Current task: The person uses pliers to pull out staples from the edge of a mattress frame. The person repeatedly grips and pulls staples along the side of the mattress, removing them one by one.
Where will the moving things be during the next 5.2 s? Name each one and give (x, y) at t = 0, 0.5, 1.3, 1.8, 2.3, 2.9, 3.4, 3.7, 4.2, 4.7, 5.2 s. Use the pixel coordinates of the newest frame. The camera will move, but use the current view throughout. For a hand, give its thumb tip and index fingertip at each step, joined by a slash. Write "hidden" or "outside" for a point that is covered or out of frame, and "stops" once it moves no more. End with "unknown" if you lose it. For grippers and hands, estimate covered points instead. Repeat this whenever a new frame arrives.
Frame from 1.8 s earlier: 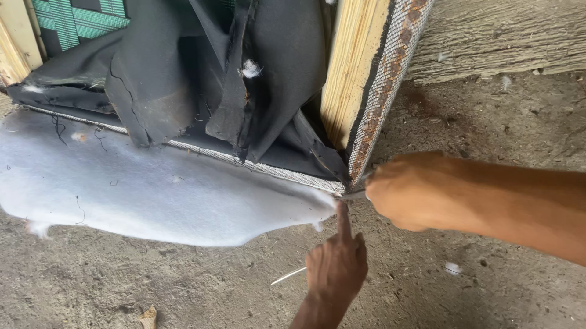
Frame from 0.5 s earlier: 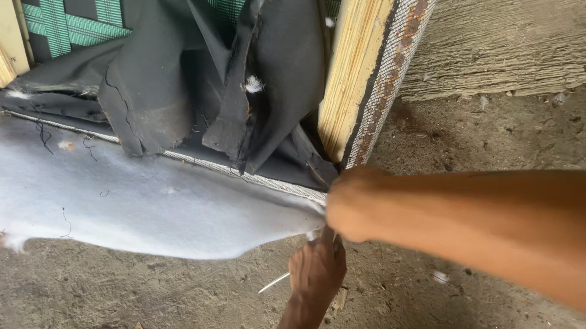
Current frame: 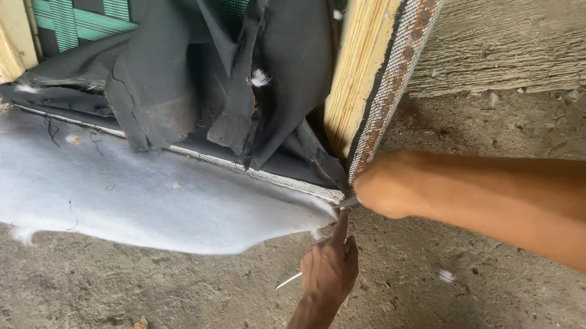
needle-nose pliers with blue handles: (352, 201) (380, 178) (387, 199) (395, 242) (380, 251) (398, 230) (397, 233) (400, 235) (389, 244) (393, 216) (386, 201)
thin screwdriver with pale handle: (295, 277) (292, 274) (273, 271) (326, 210) (303, 188) (291, 165) (276, 183) (327, 208) (325, 210) (322, 217) (320, 210)
left hand: (350, 237)/(342, 208) (343, 236)/(343, 252) (317, 218)/(324, 204) (336, 209)/(332, 210) (317, 183)/(314, 185) (316, 161)/(311, 164) (282, 151)/(287, 152) (337, 205)/(336, 210) (334, 207)/(338, 207) (332, 209)/(335, 210) (333, 199)/(332, 205)
right hand: (389, 199)/(391, 196) (371, 191)/(375, 183) (395, 196)/(391, 183) (391, 257)/(398, 256) (376, 270)/(384, 276) (412, 259)/(415, 257) (396, 251)/(406, 258) (392, 257)/(406, 267) (389, 268)/(401, 273) (434, 230)/(414, 215) (432, 215)/(403, 181)

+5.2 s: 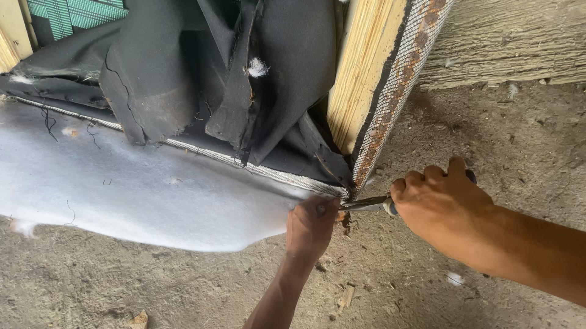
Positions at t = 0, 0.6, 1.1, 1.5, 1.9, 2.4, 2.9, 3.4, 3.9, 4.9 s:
needle-nose pliers with blue handles: (390, 204) (395, 324) (442, 281) (389, 269) (369, 250) (397, 267) (398, 264) (399, 265) (388, 214) (349, 127)
thin screwdriver with pale handle: (320, 210) (311, 208) (271, 189) (289, 169) (284, 182) (296, 164) (297, 172) (301, 170) (312, 182) (322, 151)
left hand: (334, 199)/(334, 204) (329, 198)/(326, 208) (291, 174)/(295, 175) (299, 151)/(308, 163) (281, 155)/(289, 168) (312, 151)/(316, 161) (314, 155)/(316, 172) (320, 155)/(322, 168) (340, 171)/(332, 181) (349, 146)/(346, 151)
right hand: (440, 222)/(410, 183) (426, 308)/(416, 280) (445, 310)/(441, 294) (385, 296)/(388, 290) (374, 274)/(376, 265) (399, 292)/(392, 277) (396, 289)/(393, 280) (402, 290)/(400, 284) (396, 259)/(391, 192) (365, 146)/(337, 88)

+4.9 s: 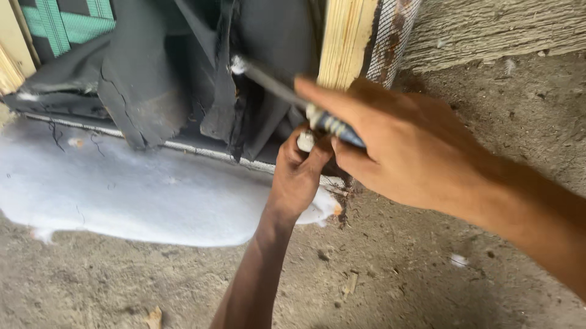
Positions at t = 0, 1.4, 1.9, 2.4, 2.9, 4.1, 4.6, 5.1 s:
needle-nose pliers with blue handles: (318, 116) (374, 133) (367, 129) (364, 105) (340, 117) (398, 125) (333, 117) (345, 110)
thin screwdriver with pale handle: (307, 143) (316, 122) (314, 122) (330, 127) (326, 134) (302, 121) (323, 125) (329, 121)
left hand: (332, 137)/(330, 141) (330, 106)/(332, 121) (327, 109)/(330, 125) (348, 127)/(339, 120) (349, 132)/(332, 105) (321, 112)/(316, 120) (342, 123)/(338, 113) (353, 115)/(340, 114)
right hand: (337, 134)/(301, 79) (373, 171)/(370, 114) (364, 168)/(363, 108) (362, 144)/(364, 72) (356, 140)/(335, 89) (393, 163)/(395, 109) (353, 137)/(331, 90) (364, 121)/(341, 76)

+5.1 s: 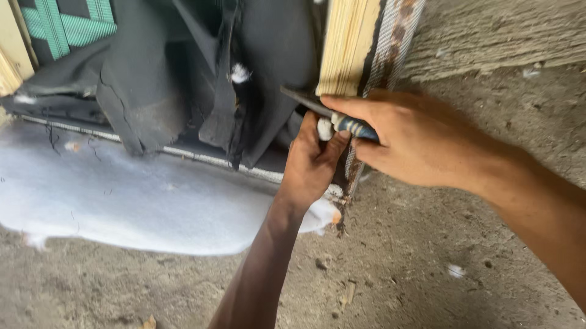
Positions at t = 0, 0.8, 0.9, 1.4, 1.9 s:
needle-nose pliers with blue handles: (341, 121) (394, 143) (399, 160) (383, 245) (364, 206)
thin screwdriver with pale handle: (325, 131) (314, 167) (313, 171) (304, 177) (249, 259)
left hand: (349, 125)/(337, 124) (334, 113)/(335, 136) (337, 117)/(321, 138) (323, 169)/(322, 181) (303, 221)/(298, 199)
right hand: (360, 132)/(336, 88) (386, 173)/(390, 122) (391, 187)/(396, 139) (388, 258)/(369, 243) (376, 230)/(368, 223)

